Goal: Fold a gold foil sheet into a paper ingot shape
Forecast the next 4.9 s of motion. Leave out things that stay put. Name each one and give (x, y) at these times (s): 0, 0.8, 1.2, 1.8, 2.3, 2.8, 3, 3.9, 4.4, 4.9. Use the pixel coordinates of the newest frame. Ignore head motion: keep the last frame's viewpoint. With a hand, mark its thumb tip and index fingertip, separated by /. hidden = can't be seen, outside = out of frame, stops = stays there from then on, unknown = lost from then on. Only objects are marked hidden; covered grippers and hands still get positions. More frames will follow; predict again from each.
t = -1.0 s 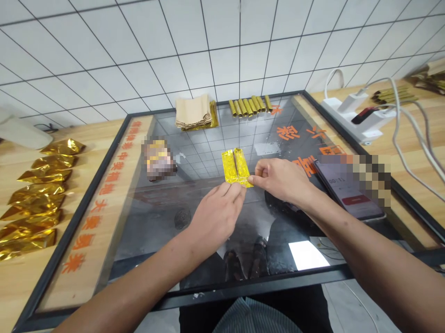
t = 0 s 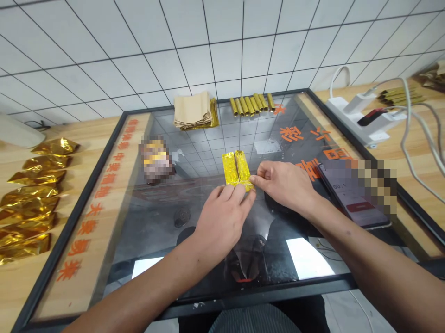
left hand: (240, 205)/(252, 193) (241, 206)/(251, 192) (241, 206)/(251, 191) (242, 212)/(249, 193) (248, 219)/(250, 199) (249, 220)/(248, 200) (249, 221)/(241, 199) (241, 220)/(235, 205) (247, 216)/(242, 191) (245, 215)/(243, 195)
right hand: (254, 176)/(262, 182) (260, 177)/(255, 177) (251, 178)/(255, 177) (240, 179)/(254, 173) (241, 179)/(254, 172) (240, 180)/(254, 173) (240, 179)/(254, 172) (240, 179)/(254, 173) (239, 177)/(254, 172) (244, 176)/(255, 174)

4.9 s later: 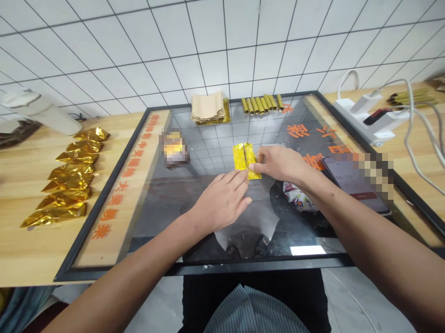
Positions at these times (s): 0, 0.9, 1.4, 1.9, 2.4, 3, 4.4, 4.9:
left hand: (250, 199)/(250, 183) (249, 197)/(252, 182) (250, 197)/(252, 181) (249, 198)/(251, 181) (250, 197)/(252, 182) (250, 198)/(252, 180) (243, 204)/(244, 179) (242, 205)/(243, 178)
right hand: (251, 166)/(262, 165) (257, 166)/(264, 165) (257, 172)/(264, 167) (256, 176)/(264, 169) (268, 170)/(260, 165) (263, 188)/(253, 177) stops

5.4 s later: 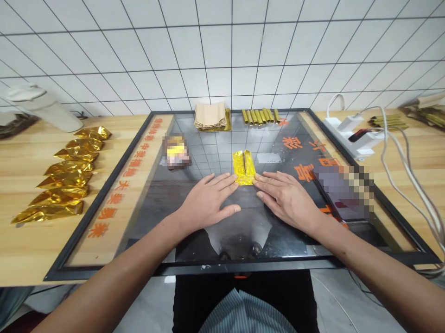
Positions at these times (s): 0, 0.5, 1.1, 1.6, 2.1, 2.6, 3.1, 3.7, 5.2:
left hand: (241, 207)/(238, 186) (240, 199)/(240, 185) (236, 200)/(238, 186) (248, 198)/(246, 195) (246, 199)/(250, 196) (245, 198)/(249, 197) (249, 202)/(251, 197) stops
right hand: (260, 192)/(252, 184) (257, 185)/(254, 185) (255, 184)/(260, 189) (257, 185)/(256, 188) (256, 177)/(261, 174) (257, 171)/(262, 174) (254, 174)/(261, 174) (245, 171)/(261, 174) (254, 170)/(267, 173)

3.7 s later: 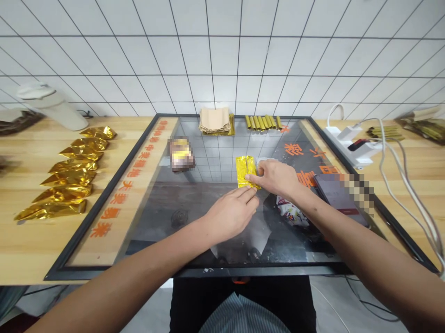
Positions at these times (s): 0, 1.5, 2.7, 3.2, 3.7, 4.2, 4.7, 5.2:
folded gold foil sheet: (247, 173) (247, 172) (247, 172) (246, 171) (247, 170) (248, 170) (251, 170) (257, 177)
left hand: (253, 208)/(254, 206) (252, 208)/(254, 204) (252, 209)/(258, 205) (252, 209)/(258, 205) (259, 209)/(260, 203) (248, 203)/(254, 191) (242, 183)/(248, 185) (237, 180)/(247, 182)
right hand: (248, 175)/(263, 178) (257, 174)/(269, 178) (258, 179)/(270, 181) (258, 177)/(269, 181) (254, 176)/(268, 179) (256, 175)/(268, 179) (265, 166)/(267, 166) (268, 164)/(262, 162)

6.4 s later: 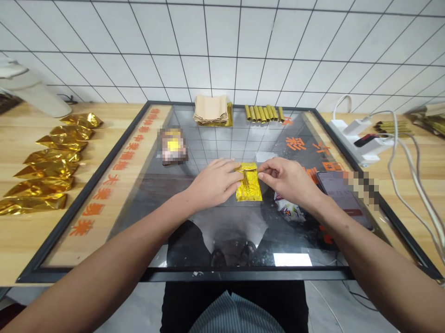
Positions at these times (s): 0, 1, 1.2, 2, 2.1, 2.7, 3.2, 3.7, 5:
left hand: (239, 182)/(241, 182) (239, 184)/(245, 182) (238, 187)/(245, 186) (229, 196)/(244, 195) (231, 198)/(246, 197) (229, 203)/(247, 198) (236, 205)/(251, 202) (246, 223)/(255, 218) (262, 223)/(260, 201)
right hand: (262, 174)/(259, 174) (253, 176)/(239, 173) (253, 176)/(240, 173) (253, 177)/(240, 174) (253, 177)/(240, 174) (252, 177)/(242, 175) (244, 179)/(241, 173) stops

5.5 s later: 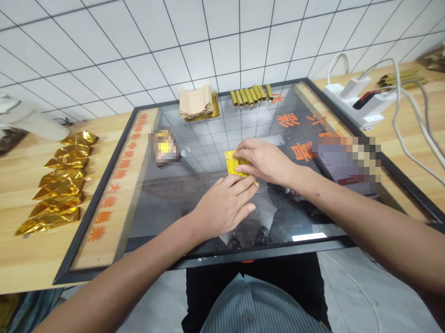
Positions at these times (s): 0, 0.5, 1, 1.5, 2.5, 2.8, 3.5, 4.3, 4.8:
left hand: (256, 207)/(258, 188) (245, 200)/(253, 189) (224, 192)/(233, 181) (220, 199)/(235, 189) (239, 204)/(246, 188) (239, 205)/(247, 191) (228, 166)/(242, 163) (225, 169)/(242, 170) (223, 170)/(242, 170)

